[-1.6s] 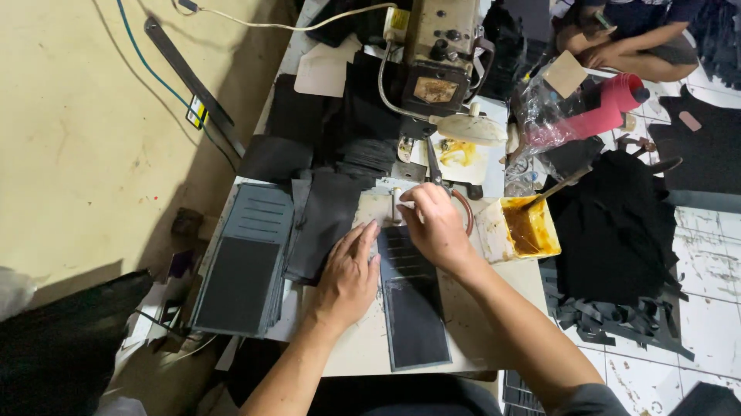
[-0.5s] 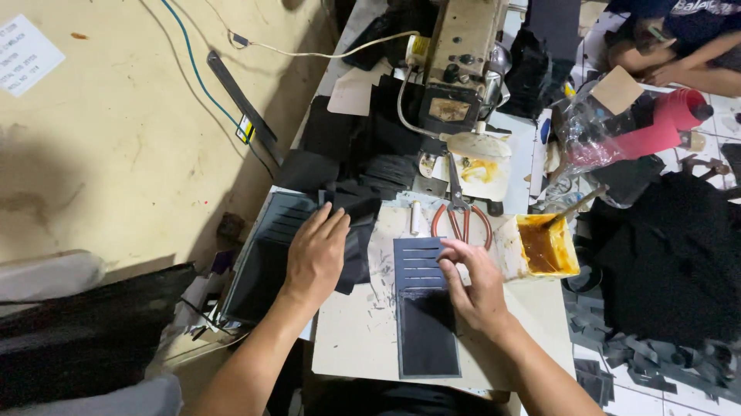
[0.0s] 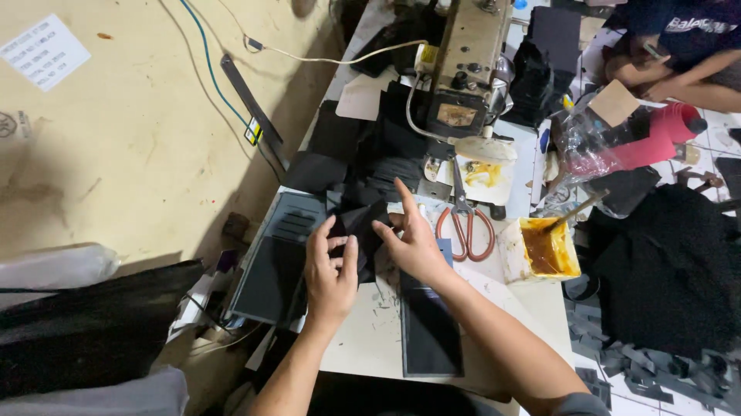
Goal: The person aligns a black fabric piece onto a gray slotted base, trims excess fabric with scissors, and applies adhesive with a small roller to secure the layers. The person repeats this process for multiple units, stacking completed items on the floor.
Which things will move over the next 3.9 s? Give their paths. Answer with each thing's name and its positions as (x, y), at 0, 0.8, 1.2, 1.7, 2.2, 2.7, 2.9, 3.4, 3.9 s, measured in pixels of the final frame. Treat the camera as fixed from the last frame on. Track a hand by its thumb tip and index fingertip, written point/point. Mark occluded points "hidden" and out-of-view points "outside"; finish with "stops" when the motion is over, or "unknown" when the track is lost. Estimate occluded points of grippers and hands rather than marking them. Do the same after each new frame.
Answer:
black fabric piece: (362, 235) (431, 304) (451, 347) (440, 330) (440, 323) (440, 322) (440, 321) (441, 323) (445, 326)
left hand: (353, 241)/(334, 218) (419, 323)/(419, 309) (435, 338)/(429, 342) (419, 314)/(408, 324) (421, 310)/(409, 319) (420, 312)/(410, 322) (419, 311)/(404, 316) (439, 339)/(424, 307) (442, 334)/(425, 309)
right hand: (383, 226)/(403, 181) (448, 309)/(468, 251) (476, 330)/(511, 279) (460, 311)/(484, 268) (460, 308)/(492, 266) (458, 304)/(482, 264) (459, 303)/(482, 264) (455, 298)/(486, 254) (459, 285)/(483, 246)

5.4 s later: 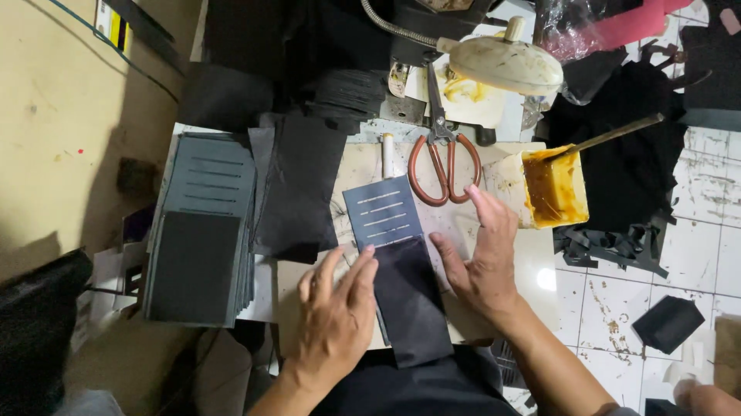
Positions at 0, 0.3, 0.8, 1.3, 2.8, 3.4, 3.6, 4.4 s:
gray slotted wallet panel: (396, 253) (394, 253) (395, 256) (395, 256) (378, 262) (396, 265) (402, 277) (400, 270)
black fabric piece: (412, 300) (408, 303) (406, 298) (406, 298) (373, 305) (381, 301) (377, 307) (364, 281)
small white glue applicator stick: (388, 156) (388, 156) (388, 156) (388, 156) (391, 141) (565, 167) (541, 168) (565, 196)
left hand: (373, 288)/(373, 257) (352, 270)/(371, 239) (437, 328)/(429, 283) (419, 362)/(428, 328) (395, 290)/(332, 251) (369, 282)/(359, 248) (365, 291)/(368, 258) (384, 251)/(388, 229)
right hand: (432, 233)/(471, 188) (368, 258)/(377, 215) (412, 219)/(415, 165) (336, 228)/(324, 166) (370, 169)/(388, 156) (582, 182)/(592, 150) (561, 174)/(559, 159) (584, 205)/(580, 181)

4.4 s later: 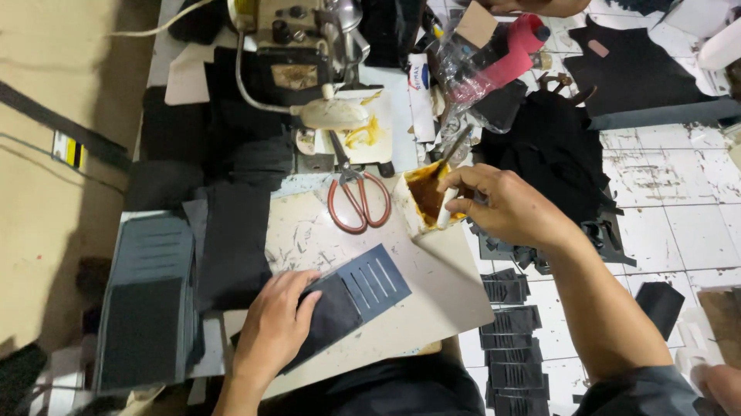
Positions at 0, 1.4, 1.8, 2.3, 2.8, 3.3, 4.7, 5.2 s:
gray slotted wallet panel: (332, 309) (321, 301) (320, 301) (321, 302) (321, 301) (324, 302) (330, 285) (326, 287)
black fabric piece: (303, 328) (285, 323) (284, 324) (285, 323) (285, 324) (288, 325) (344, 326) (341, 330)
small white glue applicator stick: (447, 207) (338, 274) (350, 305) (332, 262) (351, 311) (346, 313) (449, 192) (353, 258)
left hand: (316, 296)/(316, 275) (328, 300)/(310, 273) (329, 299)/(311, 274) (329, 301)/(310, 275) (329, 301)/(311, 274) (330, 301)/(311, 276) (308, 290)/(273, 249) (290, 270)/(274, 230)
right hand: (452, 209)/(442, 192) (350, 273)/(337, 262) (368, 300)/(350, 294) (346, 261)/(329, 252) (366, 309)/(352, 310) (359, 310)/(353, 311) (461, 194)/(449, 176) (360, 256)/(355, 241)

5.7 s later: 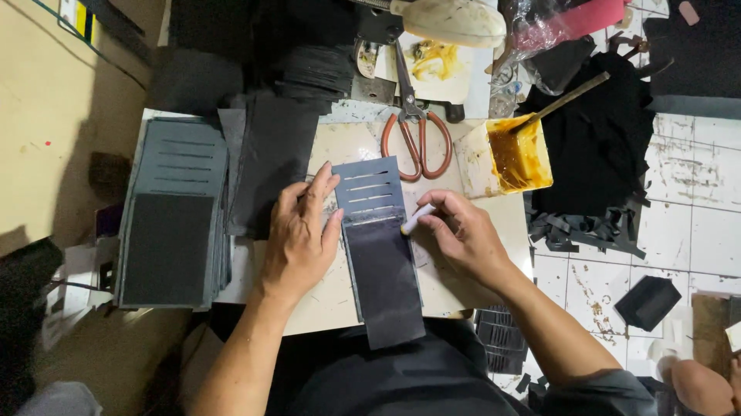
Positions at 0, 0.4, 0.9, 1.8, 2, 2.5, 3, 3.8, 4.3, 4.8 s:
gray slotted wallet panel: (377, 235) (377, 234) (376, 237) (379, 236) (380, 236) (378, 244) (369, 249) (379, 257) stops
black fabric piece: (386, 283) (384, 281) (383, 283) (381, 279) (382, 278) (387, 292) (382, 299) (381, 296) (384, 289) (386, 278)
small white glue applicator stick: (418, 218) (425, 265) (438, 259) (372, 279) (381, 300) (435, 190) (364, 134) (375, 148) stops
left hand: (344, 211)/(333, 163) (342, 210)/(333, 163) (338, 210)/(330, 165) (339, 210)/(330, 165) (333, 209)/(323, 163) (376, 366)/(385, 310) (376, 345)/(379, 335) (365, 343)/(378, 329) (371, 332)/(376, 317) (373, 309)/(363, 294)
right hand: (417, 220)/(417, 204) (430, 268)/(421, 251) (444, 264)/(451, 251) (376, 276)/(370, 270) (391, 306)/(375, 291) (439, 229)/(437, 195) (376, 167)/(363, 140) (381, 160)/(374, 149) (428, 196)/(420, 166) (424, 290)/(447, 232)

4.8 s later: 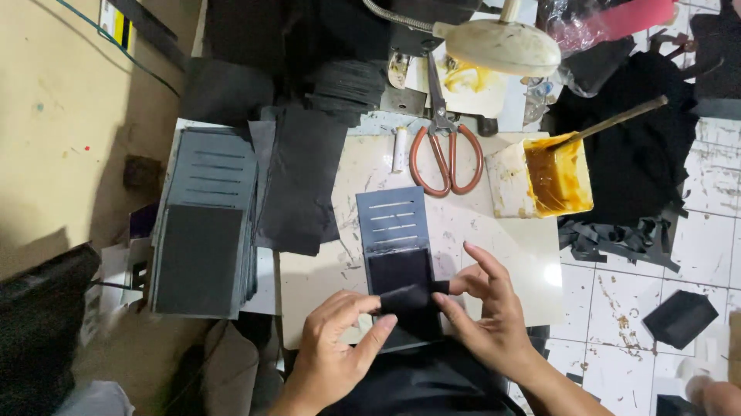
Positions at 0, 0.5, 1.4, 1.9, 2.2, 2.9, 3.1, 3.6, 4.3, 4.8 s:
gray slotted wallet panel: (398, 265) (398, 265) (398, 265) (398, 265) (398, 265) (391, 281) (393, 277) (392, 284) (392, 284) (379, 295)
black fabric piece: (404, 291) (397, 275) (399, 268) (396, 268) (395, 270) (391, 293) (392, 294) (395, 306) (395, 306) (382, 303)
left hand: (391, 323)/(380, 307) (375, 275)/(369, 282) (375, 272)/(366, 279) (422, 308)/(405, 269) (385, 312)/(360, 267) (353, 282)/(356, 251) (348, 268)/(365, 244) (370, 276)/(382, 245) (408, 406)/(396, 406) (366, 349)/(342, 317)
right hand: (442, 302)/(468, 245) (423, 270)/(447, 219) (421, 264)/(453, 218) (424, 267)/(450, 221) (425, 259)/(459, 208) (415, 250)/(457, 201) (365, 257)/(373, 222) (408, 254)/(437, 206) (363, 259)/(375, 205) (398, 255)/(391, 211)

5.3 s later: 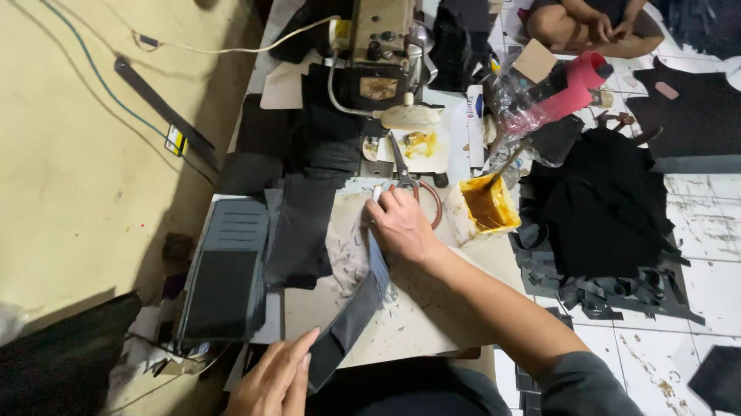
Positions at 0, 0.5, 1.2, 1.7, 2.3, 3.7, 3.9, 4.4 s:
gray slotted wallet panel: (358, 307) (372, 327) (373, 314) (376, 313) (374, 314) (363, 298) stops
black fabric piece: (358, 311) (368, 327) (371, 313) (370, 313) (369, 314) (361, 295) stops
small white glue applicator stick: (376, 196) (373, 201) (486, 178) (489, 185) (480, 198) (390, 264) (387, 264) (397, 298)
left hand: (305, 365)/(317, 335) (310, 317)/(321, 301) (317, 306)/(321, 292) (323, 312)/(314, 292) (323, 316)/(315, 293) (376, 316)/(367, 282) stops
right hand: (377, 213)/(372, 200) (379, 223)/(373, 211) (505, 170)/(504, 149) (492, 191)/(486, 171) (490, 194)/(478, 181) (399, 263)/(389, 249) (397, 263)/(385, 248) (404, 296)/(391, 288)

